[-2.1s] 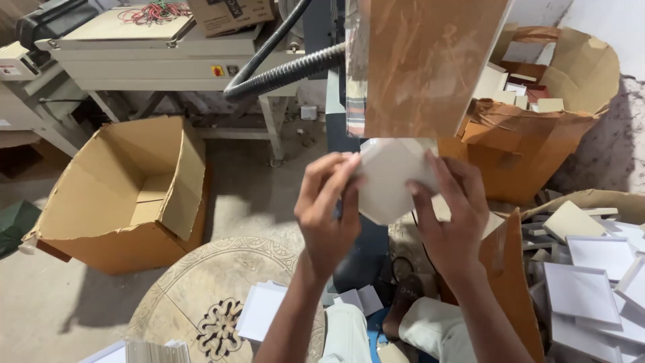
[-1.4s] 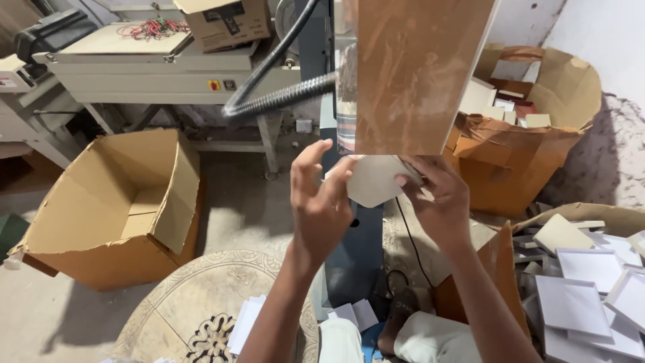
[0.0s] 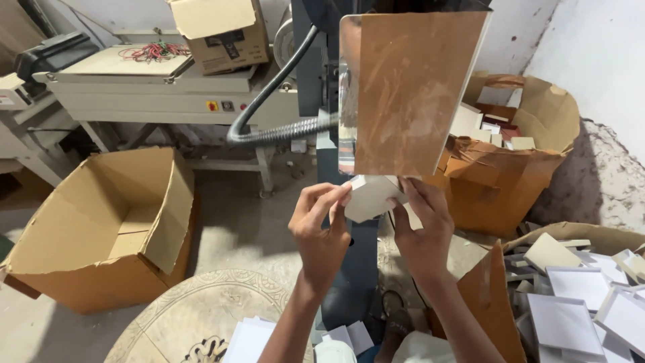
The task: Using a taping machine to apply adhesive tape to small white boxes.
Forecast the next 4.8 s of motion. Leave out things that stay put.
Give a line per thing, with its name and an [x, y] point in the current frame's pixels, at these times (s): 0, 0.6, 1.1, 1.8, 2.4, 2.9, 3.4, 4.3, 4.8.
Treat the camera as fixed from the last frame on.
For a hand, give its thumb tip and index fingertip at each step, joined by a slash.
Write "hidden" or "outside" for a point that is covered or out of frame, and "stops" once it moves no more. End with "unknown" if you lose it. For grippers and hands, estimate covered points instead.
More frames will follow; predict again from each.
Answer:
small white cardboard box tray: [371, 195] [366, 195] [364, 196] [362, 195] [386, 260] outside outside hidden hidden
left hand: [342, 197]/[346, 183] [338, 192]/[340, 179] [330, 196]/[337, 180] [326, 196]/[333, 179] [358, 291]/[332, 211] outside/[346, 335] outside/[374, 347] outside/[382, 319] outside
right hand: [395, 203]/[402, 178] [394, 196]/[399, 183] [397, 194]/[400, 185] [393, 195]/[397, 182] [413, 286]/[414, 276] outside/[518, 328] outside/[517, 329] unknown

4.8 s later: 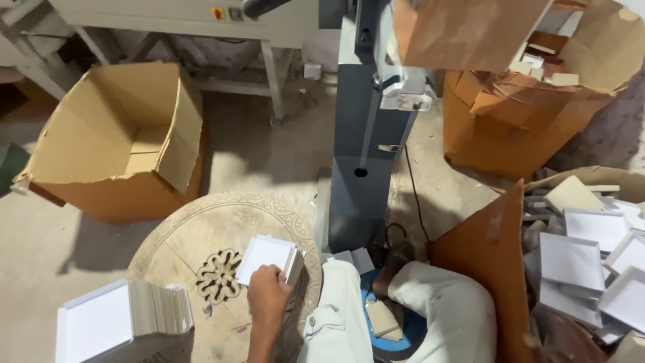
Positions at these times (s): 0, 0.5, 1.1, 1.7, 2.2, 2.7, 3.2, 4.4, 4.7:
small white cardboard box tray: [266, 259] [394, 186] [397, 130] [420, 110] [397, 124] [395, 121] [409, 115] [414, 192] [421, 207]
left hand: [282, 281]/[279, 282] [357, 171]/[357, 163] [366, 106]/[374, 93] [387, 111]/[401, 98] [375, 104]/[380, 86] [368, 100]/[374, 82] [391, 110]/[395, 93] [392, 239]/[373, 136] [395, 269]/[378, 145]
right hand: [509, 354]/[519, 332] [432, 188]/[441, 157] [435, 112]/[443, 98] [438, 116]/[456, 86] [437, 112]/[441, 92] [434, 111]/[441, 90] [432, 121]/[440, 99] [438, 250]/[459, 218] [469, 285]/[522, 156]

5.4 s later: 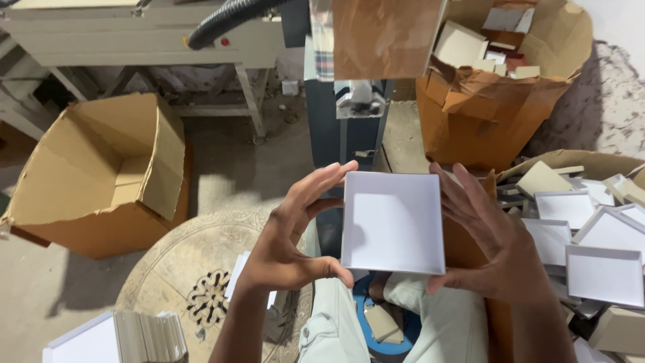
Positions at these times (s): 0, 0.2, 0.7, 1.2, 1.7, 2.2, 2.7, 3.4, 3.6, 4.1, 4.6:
small white cardboard box tray: [393, 222] [419, 240] hidden hidden hidden hidden hidden hidden hidden hidden hidden
small white cardboard box tray: [242, 277] [242, 277] [250, 273] [348, 226] [346, 108] [355, 100] [341, 110] [344, 110] [344, 113] [339, 119] [345, 121]
left hand: [350, 292]/[331, 167] [357, 308]/[333, 192] [271, 278]/[270, 278] [322, 215]/[319, 211] [318, 107]/[323, 94] [339, 113]/[338, 103] [316, 115]/[319, 101] [319, 110]/[321, 97] [319, 112]/[321, 97] [316, 116]/[319, 103] [322, 123]/[314, 102]
right hand: [434, 291]/[461, 167] [435, 317]/[462, 214] [482, 334]/[498, 300] [368, 239]/[371, 200] [377, 119]/[384, 95] [388, 132]/[384, 109] [383, 117]/[380, 104] [380, 118]/[380, 98] [381, 118]/[381, 99] [374, 124]/[383, 100] [380, 130]/[388, 106]

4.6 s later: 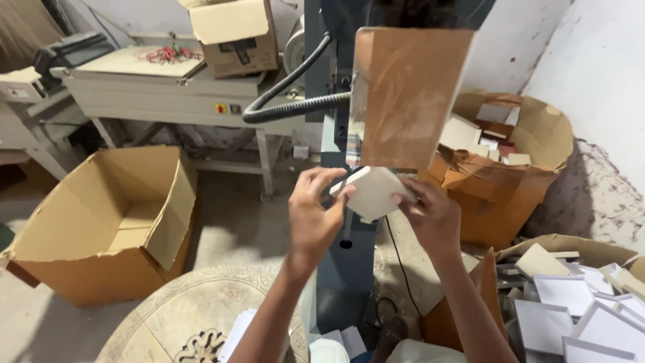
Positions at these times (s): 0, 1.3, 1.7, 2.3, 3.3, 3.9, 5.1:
small white cardboard box tray: [371, 192] [489, 319] hidden hidden hidden hidden hidden
small white cardboard box tray: [238, 336] [238, 336] [254, 330] [376, 217] [387, 190] [372, 193] [390, 189]
left hand: [347, 190]/[342, 172] [373, 358]/[349, 264] [271, 344]/[268, 346] [353, 210]/[351, 200] [373, 195]/[381, 190] [341, 190]/[351, 173] [354, 193]/[367, 179]
right hand: [396, 200]/[403, 181] outside/[526, 301] outside [401, 228]/[403, 202] [398, 211]/[395, 186] [404, 195]/[400, 178] [397, 203]/[407, 181]

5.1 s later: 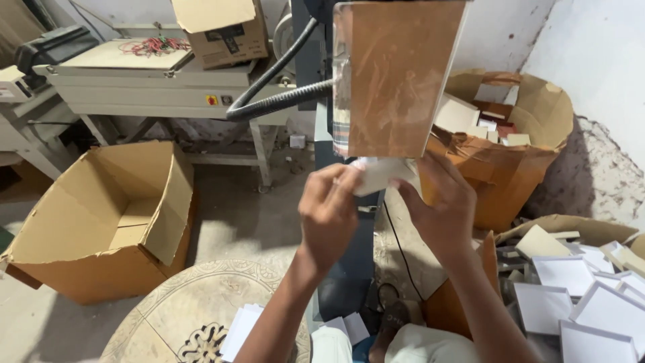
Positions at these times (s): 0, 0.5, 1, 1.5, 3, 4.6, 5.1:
small white cardboard box tray: [383, 174] [375, 186] [407, 257] [410, 303] [400, 357] [603, 291] [603, 291]
small white cardboard box tray: [242, 332] [242, 332] [242, 332] [242, 332] [242, 332] [371, 359] outside
left hand: [346, 180]/[357, 165] [342, 185]/[352, 164] [379, 298]/[354, 211] [382, 332]/[365, 264] [365, 356]/[367, 316] [354, 351]/[347, 337] outside
right hand: [392, 189]/[402, 165] [399, 184]/[403, 165] [419, 300]/[420, 282] [441, 337]/[433, 274] outside/[430, 340] outside/[384, 332] unknown

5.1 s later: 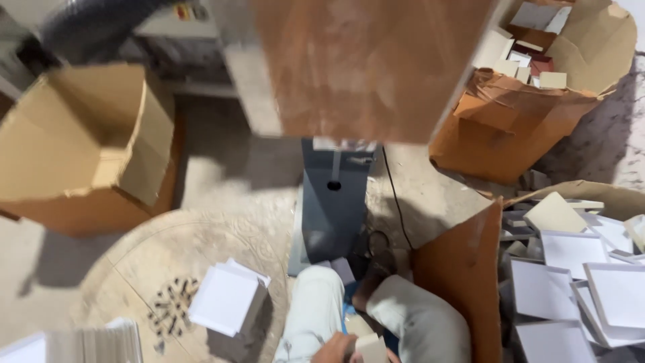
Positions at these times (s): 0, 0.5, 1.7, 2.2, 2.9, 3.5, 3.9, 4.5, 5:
small white cardboard box tray: [370, 350] [379, 353] outside [377, 255] [361, 148] [378, 149] [361, 145] [386, 143] [356, 150]
left hand: [359, 353]/[354, 337] [362, 361]/[359, 339] [346, 360]/[345, 345] [339, 276]/[337, 262] [317, 145]/[322, 126] [336, 175]/[355, 164] [313, 145]/[310, 131] [314, 167]/[328, 151] [297, 153]/[299, 141]

